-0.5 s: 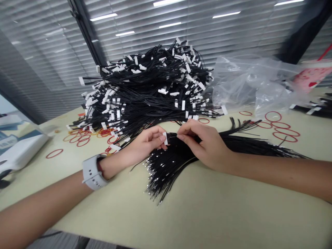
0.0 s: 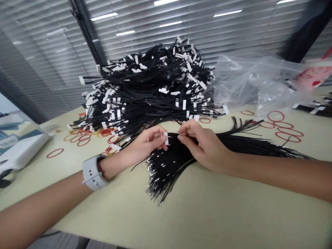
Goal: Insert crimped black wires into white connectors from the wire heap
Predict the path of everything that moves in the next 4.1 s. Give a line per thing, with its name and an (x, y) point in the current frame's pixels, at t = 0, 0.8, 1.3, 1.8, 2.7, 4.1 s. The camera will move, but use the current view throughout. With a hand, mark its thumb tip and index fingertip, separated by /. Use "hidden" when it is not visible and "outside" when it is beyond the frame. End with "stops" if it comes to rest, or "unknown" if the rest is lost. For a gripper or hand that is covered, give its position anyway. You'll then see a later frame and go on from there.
left hand: (169, 136)/(168, 139) (169, 136)/(170, 138) (169, 135)/(169, 138) (168, 135)/(169, 138) (168, 144)/(171, 148) (165, 133)/(164, 136)
right hand: (182, 137)/(183, 136) (182, 140)/(184, 131) (182, 140)/(179, 130) (181, 142)/(178, 131) (181, 144)/(177, 137) (187, 158)/(187, 160)

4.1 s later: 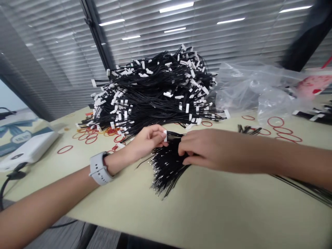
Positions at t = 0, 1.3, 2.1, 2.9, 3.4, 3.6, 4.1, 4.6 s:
white connector with black wires: (165, 136) (167, 140) (168, 140) (169, 142) (169, 143) (175, 137) (171, 140) (167, 142)
crimped black wire: (180, 155) (175, 141) (175, 141) (176, 141) (177, 142) (177, 141) (178, 145) (176, 140)
left hand: (169, 133)/(168, 137) (170, 138)/(170, 141) (171, 138)/(170, 140) (172, 141)/(172, 142) (171, 140)/(172, 143) (165, 141)/(168, 145) (166, 147)/(165, 150) (167, 140)/(168, 143)
right hand: (190, 157)/(190, 158) (180, 143)/(181, 144) (181, 143)/(182, 144) (181, 142)/(181, 144) (182, 145)/(184, 146) (181, 145)/(183, 146) (180, 146)/(182, 148) (180, 142)/(182, 144)

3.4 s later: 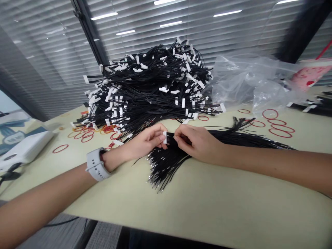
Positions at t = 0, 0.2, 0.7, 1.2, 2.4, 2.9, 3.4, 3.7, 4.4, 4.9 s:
white connector with black wires: (165, 138) (171, 132) (167, 135) (163, 137) (163, 138) (165, 139) (167, 140) (165, 134) (159, 131) (158, 132)
crimped black wire: hidden hidden hidden hidden hidden hidden hidden hidden (171, 143) (170, 135)
left hand: (167, 135)/(168, 138) (161, 136)/(164, 140) (161, 141)/(161, 145) (163, 135)/(165, 138) (166, 135)/(168, 137) (168, 138)/(169, 140) (169, 139)/(170, 140) (168, 134)/(168, 135) (163, 130)/(162, 131) (162, 131)/(162, 131)
right hand: (178, 140)/(180, 140) (177, 140)/(179, 140) (176, 141)/(178, 143) (176, 137)/(178, 139) (176, 139)/(178, 140) (177, 140)/(178, 142) (176, 138)/(177, 140) (174, 137)/(174, 137) (174, 142)/(172, 143) (175, 136)/(170, 137)

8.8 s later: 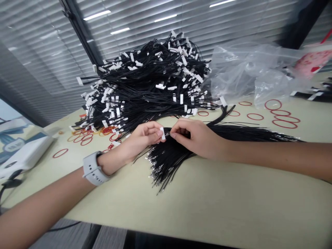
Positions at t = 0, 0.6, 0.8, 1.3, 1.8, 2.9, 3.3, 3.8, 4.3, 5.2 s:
white connector with black wires: (163, 134) (163, 135) (163, 136) (163, 136) (164, 136) (165, 138) (168, 140) (166, 134) (162, 131) (160, 130)
crimped black wire: (169, 134) (169, 134) (169, 134) (169, 135) (169, 135) (169, 136) (172, 141) hidden hidden hidden
crimped black wire: hidden hidden hidden hidden hidden hidden hidden hidden (171, 146) (169, 135)
left hand: (165, 132)/(165, 133) (168, 133)/(167, 134) (168, 134)/(167, 134) (167, 133)/(167, 134) (168, 134)/(168, 134) (168, 136)/(168, 136) (170, 141)/(167, 140) (170, 133)/(170, 133) (166, 130)/(165, 128) (162, 129)/(162, 129)

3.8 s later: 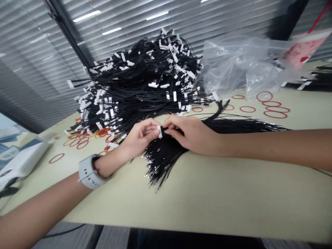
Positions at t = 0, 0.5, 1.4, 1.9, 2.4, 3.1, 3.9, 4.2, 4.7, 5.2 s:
white connector with black wires: (160, 132) (156, 129) stops
crimped black wire: hidden (165, 144) (162, 133) (164, 122) (164, 125) (164, 125) (165, 124) (165, 124) (165, 125) (163, 125)
left hand: (163, 131)/(164, 130) (159, 128)/(159, 127) (156, 128)/(156, 127) (155, 128)/(156, 127) (155, 128)/(155, 127) (155, 128)/(156, 128) stops
right hand: (170, 130)/(166, 131) (169, 139)/(168, 141) (165, 131)/(167, 136) (168, 122)/(170, 126) (169, 126)/(172, 131) (169, 125)/(173, 130) (168, 125)/(171, 131) stops

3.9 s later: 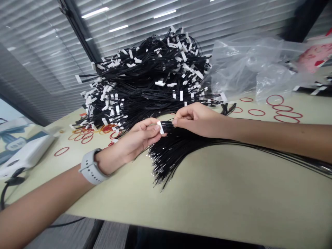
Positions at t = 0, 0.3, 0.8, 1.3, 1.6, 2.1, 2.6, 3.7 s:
crimped black wire: (171, 123) (172, 123) (171, 123) (170, 123) (171, 125) (171, 128) (169, 134) (169, 135)
right hand: (174, 124)/(178, 130) (175, 123)/(176, 130) (175, 124)/(177, 130) (174, 125)/(178, 130) (176, 126)/(179, 131) (175, 129)/(179, 132) (177, 133)/(178, 135) (175, 136)/(175, 139)

